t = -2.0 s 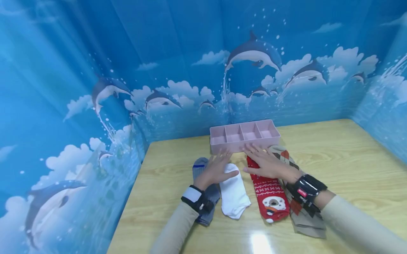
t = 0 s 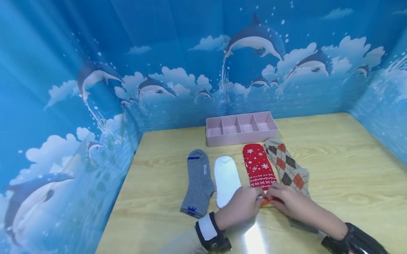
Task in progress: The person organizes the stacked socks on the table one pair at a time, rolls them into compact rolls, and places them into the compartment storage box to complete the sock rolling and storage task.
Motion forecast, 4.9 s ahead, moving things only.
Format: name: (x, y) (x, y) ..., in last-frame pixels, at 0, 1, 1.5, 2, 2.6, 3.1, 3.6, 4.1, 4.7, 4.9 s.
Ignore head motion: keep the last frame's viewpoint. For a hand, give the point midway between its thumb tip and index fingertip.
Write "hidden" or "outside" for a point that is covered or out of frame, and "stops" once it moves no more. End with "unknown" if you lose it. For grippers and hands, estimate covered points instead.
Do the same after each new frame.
red patterned pair of socks: (259, 175) (259, 173) (259, 174) (258, 171) (259, 170) (258, 168) (259, 168) (259, 167) (257, 167) (255, 167)
left hand: (264, 200) (259, 197) (259, 193) (259, 195) (258, 190) (257, 187) (255, 186) (256, 185) (256, 188) (256, 189)
right hand: (267, 203) (266, 193) (264, 199) (261, 188) (264, 193) (265, 180) (263, 187) stops

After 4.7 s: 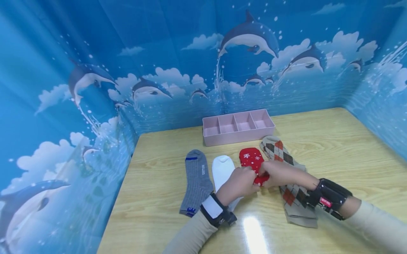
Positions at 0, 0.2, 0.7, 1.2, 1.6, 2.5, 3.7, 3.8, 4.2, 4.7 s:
left hand: (254, 187) (254, 188) (254, 183) (252, 181) (252, 179) (253, 181) (250, 174) (250, 174) (250, 176) (250, 183)
right hand: (262, 186) (263, 186) (257, 182) (258, 180) (259, 178) (259, 178) (257, 173) (257, 175) (257, 174) (257, 179)

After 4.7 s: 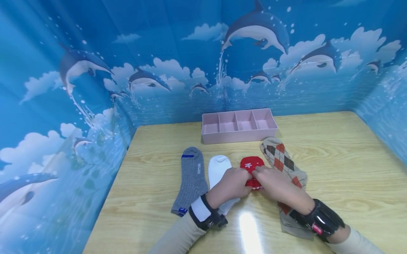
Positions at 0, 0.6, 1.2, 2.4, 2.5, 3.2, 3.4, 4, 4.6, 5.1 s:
left hand: (248, 187) (250, 185) (252, 181) (250, 179) (251, 177) (250, 178) (250, 177) (247, 174) (249, 181) (249, 178)
right hand: (255, 184) (257, 185) (256, 182) (257, 182) (258, 181) (257, 180) (259, 179) (260, 177) (260, 184) (260, 180)

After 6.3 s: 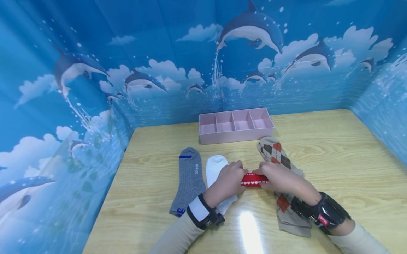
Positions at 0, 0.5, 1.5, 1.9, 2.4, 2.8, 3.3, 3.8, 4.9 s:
red patterned pair of socks: (254, 180) (253, 179) (251, 180) (251, 182) (250, 177) (247, 169) (242, 158) (231, 126) (215, 101)
left hand: (245, 181) (243, 178) (242, 180) (242, 182) (245, 179) (240, 170) (237, 161) (224, 126) (209, 104)
right hand: (256, 182) (257, 180) (254, 184) (254, 185) (253, 179) (247, 167) (240, 160) (228, 130) (216, 103)

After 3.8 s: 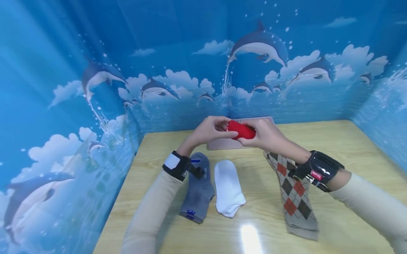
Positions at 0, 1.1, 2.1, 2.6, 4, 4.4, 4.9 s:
red patterned pair of socks: (241, 130) (225, 108) (214, 120) hidden (212, 132) stops
left hand: (234, 130) (219, 110) (205, 134) stops
right hand: (238, 134) (226, 110) (217, 123) (212, 132) (214, 138) stops

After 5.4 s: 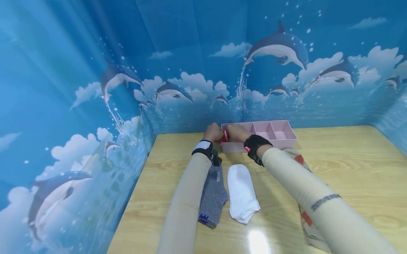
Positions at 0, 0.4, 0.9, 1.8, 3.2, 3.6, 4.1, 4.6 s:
white pair of ankle socks: (242, 194) (242, 194) (242, 194) (243, 189) (242, 186) stops
left hand: (220, 136) (219, 136) (229, 142) (241, 213) (239, 204) (237, 204) (240, 207) (237, 202)
right hand: (226, 139) (230, 135) (231, 144) (254, 211) (250, 206) (247, 201) (250, 205) (249, 201)

